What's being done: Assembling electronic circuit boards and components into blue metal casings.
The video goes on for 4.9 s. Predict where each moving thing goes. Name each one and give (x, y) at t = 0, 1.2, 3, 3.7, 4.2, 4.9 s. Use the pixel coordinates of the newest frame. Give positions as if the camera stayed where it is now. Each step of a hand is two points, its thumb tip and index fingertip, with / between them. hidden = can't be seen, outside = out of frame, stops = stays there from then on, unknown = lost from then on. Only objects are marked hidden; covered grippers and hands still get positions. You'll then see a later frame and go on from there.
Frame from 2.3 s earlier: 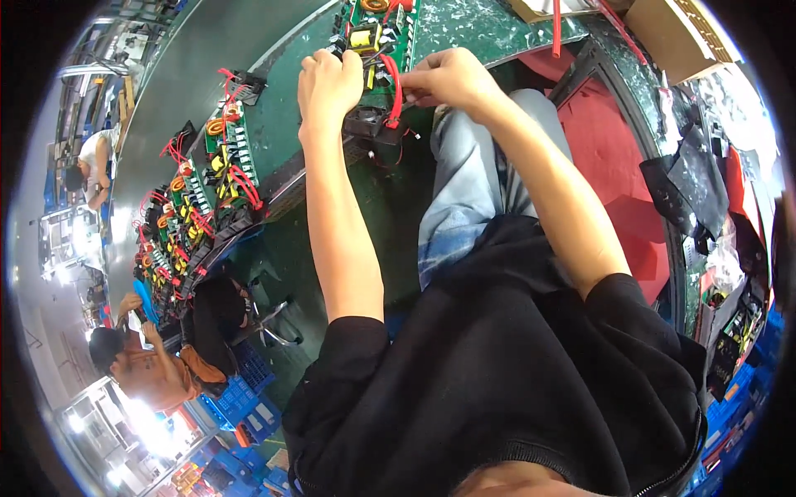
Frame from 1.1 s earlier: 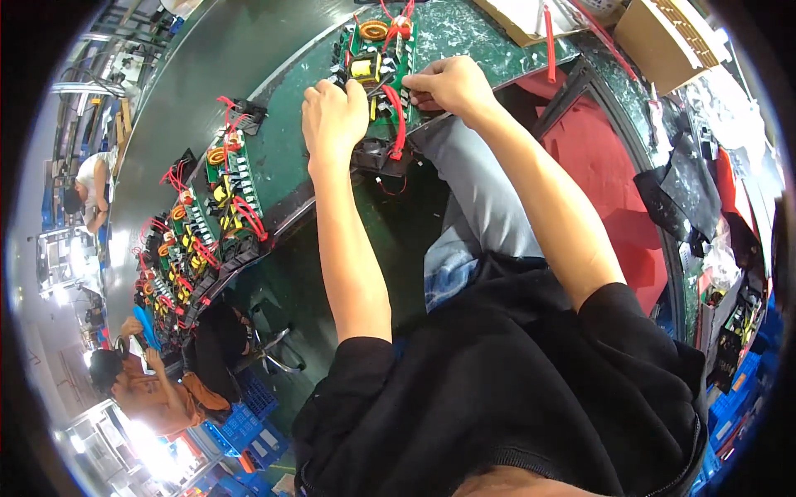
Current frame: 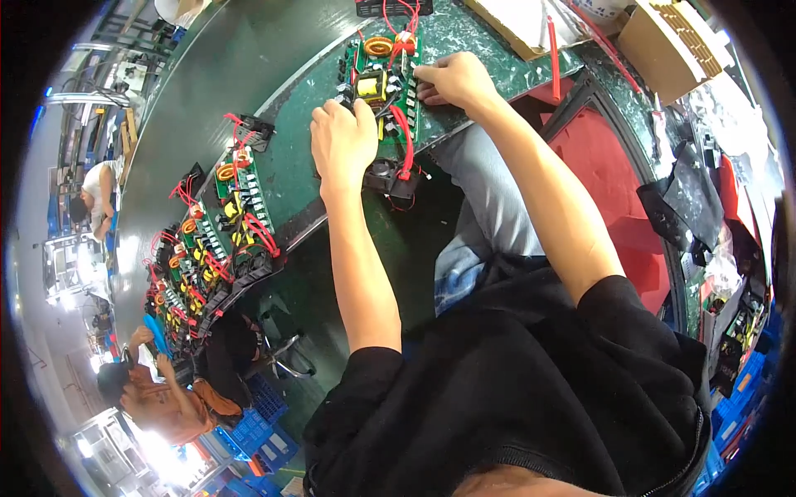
green circuit board with wired black fan panel: (376, 94) (378, 113) stops
red-handled brush: (553, 56) (581, 16) (568, 19) (574, 29) (569, 27) (578, 31)
left hand: (360, 99)/(338, 112) (440, 134)/(360, 108) (268, 433)/(196, 401) (613, 245)/(610, 241) (613, 143)/(604, 142) (345, 143)/(347, 143)
right hand: (416, 69)/(422, 79) (575, 13)/(580, 5) (555, 10)/(562, 11) (548, 20)/(559, 19) (549, 20)/(556, 17) (566, 22)/(569, 19)

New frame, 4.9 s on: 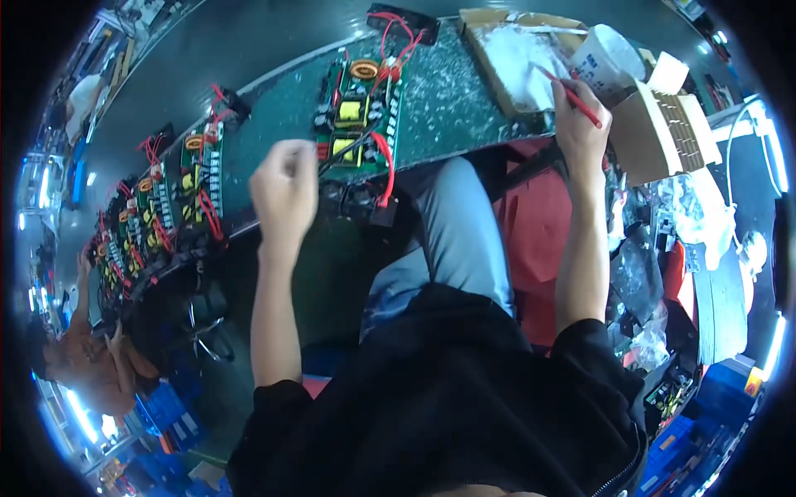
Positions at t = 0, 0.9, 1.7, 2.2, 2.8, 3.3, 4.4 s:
red-handled brush: (570, 96) (479, 136) (481, 141) (480, 153) (483, 150) (487, 150) (497, 152)
left hand: (309, 145)/(311, 145) (352, 126)/(308, 108) stops
right hand: (560, 85)/(565, 83) (485, 131)/(484, 131) (488, 133)/(484, 134) (486, 145)/(483, 145) (488, 142)/(485, 140) (497, 141)/(491, 143) (514, 146)/(505, 146)

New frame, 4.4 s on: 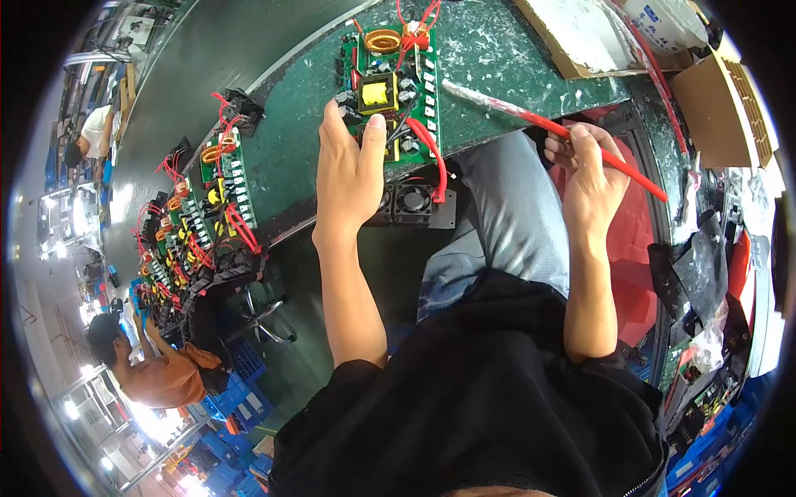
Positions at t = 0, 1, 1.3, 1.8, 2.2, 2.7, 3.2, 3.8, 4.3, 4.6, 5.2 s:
red-handled brush: (560, 132) (557, 138) (549, 145) (550, 144) (548, 141) (667, 87) (659, 86) (566, 167) (545, 186) stops
left hand: (377, 118)/(335, 104) (409, 128)/(334, 112) (445, 163)/(361, 127) (440, 174)/(359, 128) (437, 173)/(363, 131) (430, 183)/(356, 138) (438, 176)/(365, 129) stops
right hand: (580, 126)/(568, 124) (573, 130)/(562, 130) (576, 139)/(563, 137) (574, 138)/(562, 137) (572, 132)/(559, 134) (663, 77)/(667, 70) (650, 71)/(648, 60) (587, 178)/(593, 164) (552, 193)/(560, 177) (552, 189)/(560, 174) (554, 184)/(560, 167)

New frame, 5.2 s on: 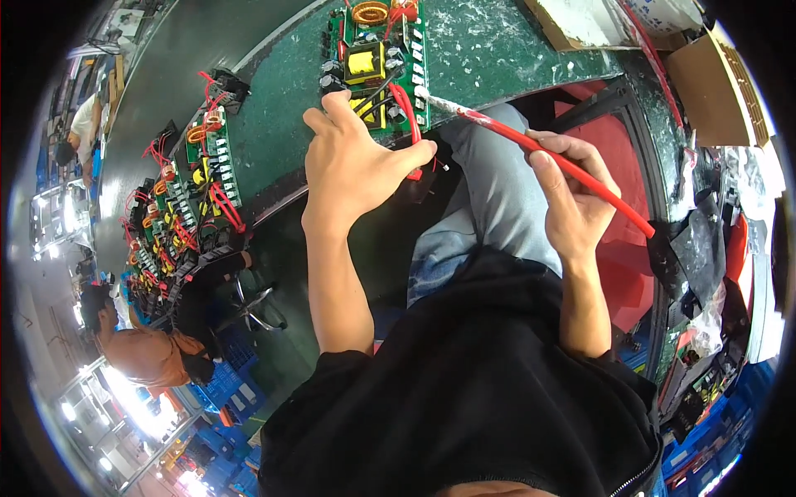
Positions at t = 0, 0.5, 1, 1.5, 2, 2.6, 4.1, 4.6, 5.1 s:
green circuit board with wired black fan panel: (368, 72) (368, 70) (367, 70) (368, 70) (367, 71) (362, 75) (359, 97) (364, 105) (364, 108)
red-handled brush: (540, 150) (546, 155) (542, 163) (543, 171) (540, 185) (642, 137) (577, 50) stops
left hand: (431, 146)/(344, 98) (428, 146)/(345, 100) (424, 145)/(344, 103) (423, 145)/(344, 104) (423, 147)/(342, 103) (418, 147)/(339, 104) (318, 96)/(288, 106) (458, 104)/(430, 48) (478, 43)/outside
right hand: (547, 151)/(553, 135) (548, 163)/(555, 146) (542, 170)/(545, 153) (543, 177)/(548, 162) (539, 193)/(545, 179) (623, 117)/(634, 107) outside/(448, 9) (492, 124)/(500, 112) (473, 173)/(465, 169)

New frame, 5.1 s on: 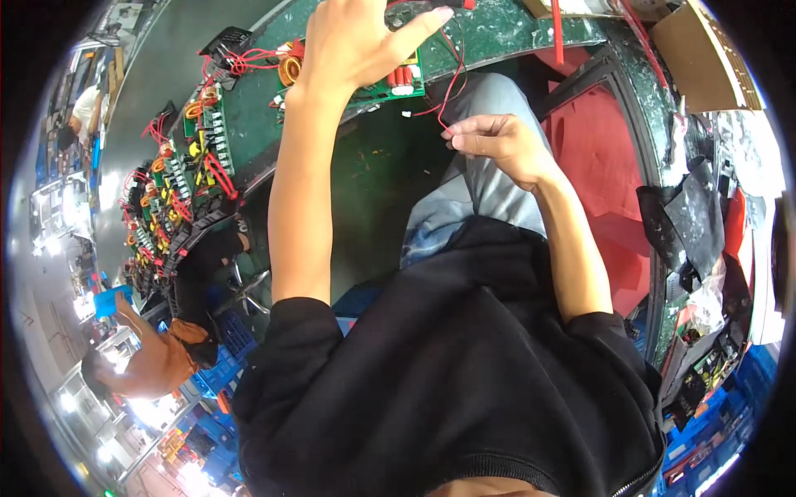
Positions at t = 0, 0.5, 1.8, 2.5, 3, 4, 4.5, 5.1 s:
green circuit board with wired black fan panel: (351, 68) (349, 74) (345, 86) (353, 86) (348, 89) (347, 81) (345, 83) (357, 62)
left hand: (455, 6)/outside (455, 0)/outside outside outside/(396, 5) outside/(394, 11) outside (461, 1)/(407, 3) (460, 25)/outside
right hand: (461, 136)/(453, 134) (467, 118)/(463, 117) (439, 70)/(433, 62) (439, 64)/(434, 49) (460, 75)/(444, 52) (479, 81)/(484, 78) (443, 72)/(443, 63) (613, 134)/(609, 130)

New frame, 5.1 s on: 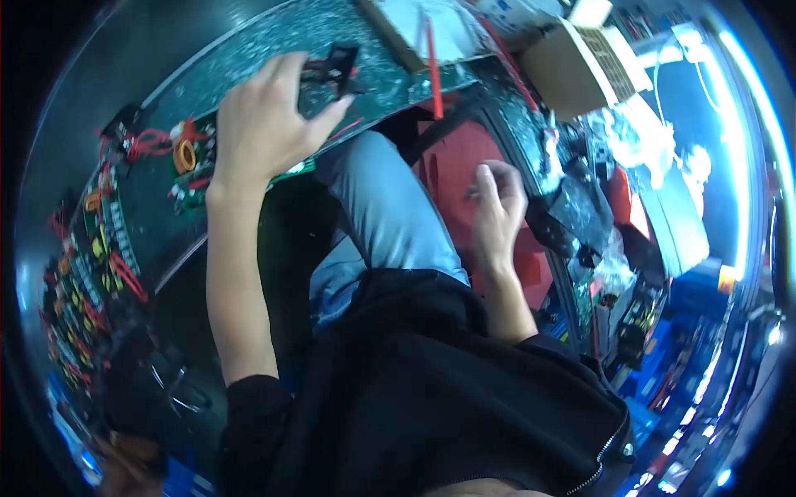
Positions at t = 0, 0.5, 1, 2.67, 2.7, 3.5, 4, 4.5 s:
green circuit board with wired black fan panel: (249, 147) (254, 149) (253, 152) (280, 137) (285, 135) (271, 137) stops
white glue tube: (551, 155) (571, 153) (446, 200) (381, 171) (381, 169) (362, 158) stops
left hand: (344, 97)/(306, 60) (352, 88)/(312, 45) (326, 146)/(297, 81) (317, 133)/(301, 91) (319, 125)/(307, 80) (303, 114)/(301, 102) stops
right hand: (488, 166)/(483, 163) (561, 152)/(573, 161) (455, 228)/(425, 206) (373, 169)/(366, 164) (371, 168)/(365, 163) (353, 157)/(351, 159) (350, 158)/(351, 154) (350, 158)/(353, 153)

